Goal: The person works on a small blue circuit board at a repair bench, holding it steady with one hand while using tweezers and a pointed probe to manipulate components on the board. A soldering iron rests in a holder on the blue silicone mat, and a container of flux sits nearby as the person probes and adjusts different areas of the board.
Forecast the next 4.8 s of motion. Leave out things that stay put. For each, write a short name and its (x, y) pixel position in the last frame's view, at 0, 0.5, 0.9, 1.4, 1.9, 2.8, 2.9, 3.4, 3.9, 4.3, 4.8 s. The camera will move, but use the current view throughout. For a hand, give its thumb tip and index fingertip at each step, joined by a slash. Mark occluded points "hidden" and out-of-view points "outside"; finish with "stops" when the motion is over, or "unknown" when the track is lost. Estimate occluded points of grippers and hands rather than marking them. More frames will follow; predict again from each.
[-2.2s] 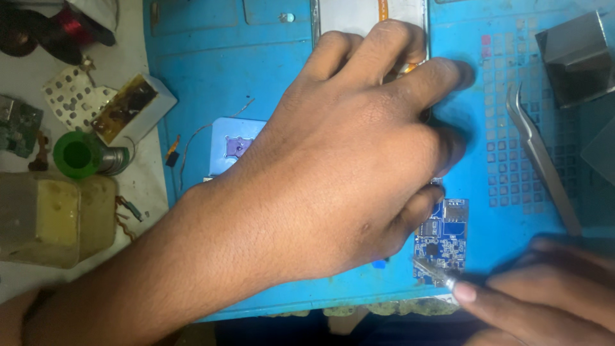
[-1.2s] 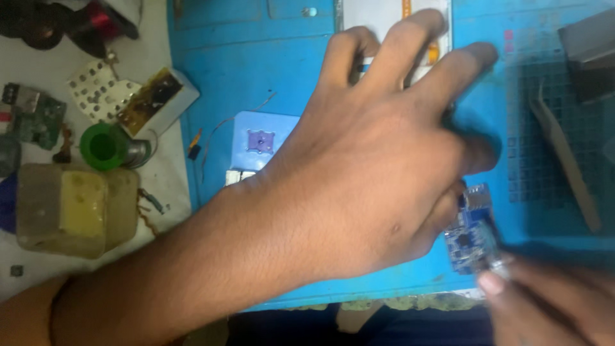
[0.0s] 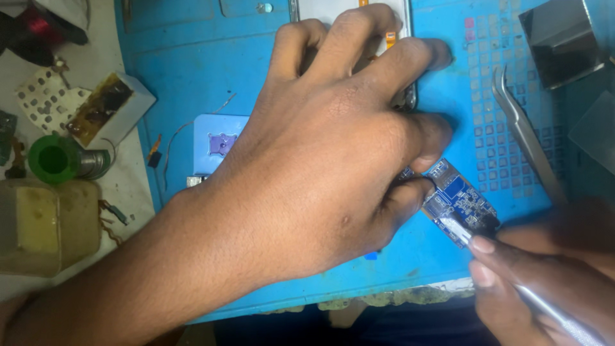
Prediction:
silver-handled pointed blade probe: (512, 281) (504, 281) (499, 281) (481, 292) (481, 291) (501, 282) (501, 282) (508, 281) stops
left hand: (407, 192)/(412, 171) (415, 194)/(412, 178) (417, 191)/(418, 177) (420, 189)/(430, 165) (421, 191)/(433, 161) (417, 189)/(430, 161) (418, 189)/(431, 160) (420, 190)/(430, 161) (415, 188)/(433, 155) (418, 189)/(438, 156) (419, 188)/(440, 154)
right hand: (470, 241)/(466, 236) (477, 272)/(478, 250) (458, 270)/(463, 249) (460, 280)/(459, 261) (461, 287)/(458, 275) (458, 278)/(467, 252) (454, 285)/(455, 249) (480, 291)/(480, 263) (484, 297)/(469, 269) (475, 293)/(473, 267) (470, 256)/(471, 249)

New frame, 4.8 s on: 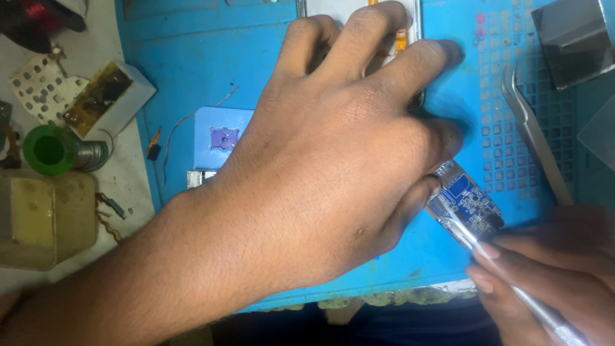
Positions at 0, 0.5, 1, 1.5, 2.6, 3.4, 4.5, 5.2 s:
silver-handled pointed blade probe: (509, 284) (512, 287) (528, 289) (508, 290) (509, 289) (512, 296) (520, 287) (523, 288)
right hand: (469, 256)/(471, 249) (496, 307)/(482, 272) (491, 310)/(480, 263) (483, 285)/(485, 261) (477, 277)/(486, 254) (478, 275)/(487, 269) (495, 279)/(494, 257) (497, 282)/(491, 259)

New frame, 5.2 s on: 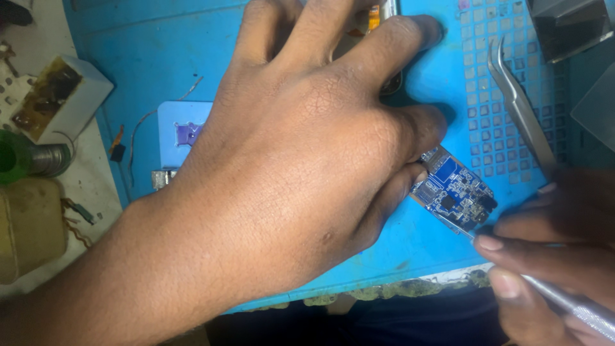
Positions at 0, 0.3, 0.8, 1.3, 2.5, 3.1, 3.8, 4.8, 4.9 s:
silver-handled pointed blade probe: (519, 272) (520, 274) (521, 272) (521, 272) (543, 268) (520, 271) (514, 275) (572, 252) (573, 254)
left hand: (407, 173)/(430, 147) (409, 170)/(428, 151) (408, 173)/(432, 143) (402, 174)/(430, 143) (410, 174)/(433, 148) (410, 170)/(433, 147) (409, 173)/(432, 146) (420, 178)/(430, 143) (417, 178)/(427, 147)
right hand: (492, 266)/(484, 243) (494, 269)/(486, 244) (494, 267)/(486, 243) (493, 270)/(482, 247) (495, 262)/(491, 247) (486, 273)/(473, 241) (494, 271)/(490, 256) (532, 255)/(534, 226) (535, 259)/(528, 224)

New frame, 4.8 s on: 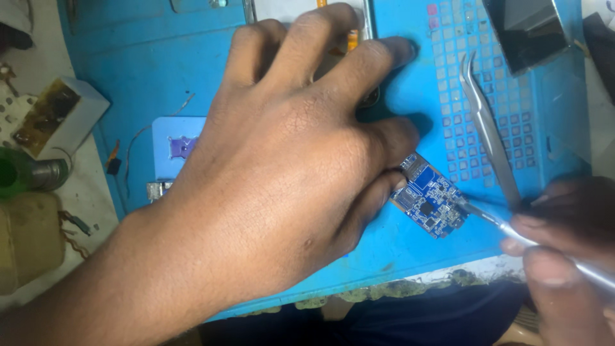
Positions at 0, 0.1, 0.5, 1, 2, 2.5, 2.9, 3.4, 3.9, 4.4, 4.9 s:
small blue circuit board: (428, 195) (427, 196) (421, 208) (413, 219) stops
silver-handled pointed blade probe: (550, 251) (551, 253) (526, 262) (516, 277) (517, 265) (511, 270) (529, 273) (519, 267) (508, 278) (514, 278) (516, 277)
left hand: (398, 184)/(406, 151) (395, 184)/(404, 155) (379, 201)/(405, 179) (380, 201)/(409, 182) (379, 198)/(409, 183) (378, 200)/(409, 182) (373, 203)/(410, 186) (373, 203)/(410, 186) (369, 200)/(407, 184) stops
right hand: (513, 254)/(514, 227) (516, 259)/(509, 225) (517, 269)/(528, 248) (490, 272)/(496, 252) (497, 277)/(488, 259) (485, 260)/(488, 245) (492, 268)/(492, 242) (482, 271)/(480, 250) (487, 264)/(497, 249) (475, 269)/(469, 252) (483, 266)/(486, 249)

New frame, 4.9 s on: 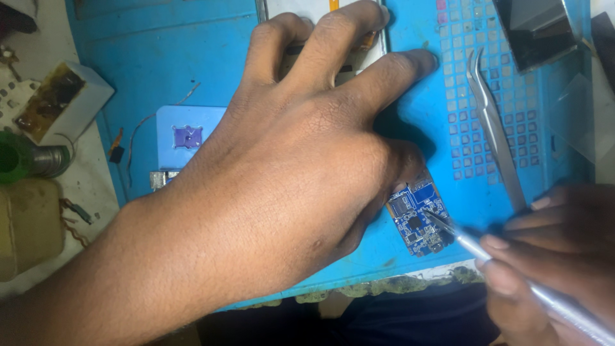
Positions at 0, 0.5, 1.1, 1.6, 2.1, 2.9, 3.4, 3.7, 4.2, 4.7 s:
silver-handled pointed blade probe: (514, 275) (519, 280) (510, 278) (498, 296) (496, 293) (505, 284) (500, 289) (498, 295) (513, 295) (504, 290)
right hand: (481, 264)/(486, 247) (492, 275)/(503, 256) (485, 262)/(495, 252) (476, 275)/(481, 263) (474, 275)/(481, 264) (464, 279)/(464, 264) (479, 291)/(482, 269) (466, 287)/(465, 265) (481, 291)/(481, 269) (479, 290)/(475, 267)

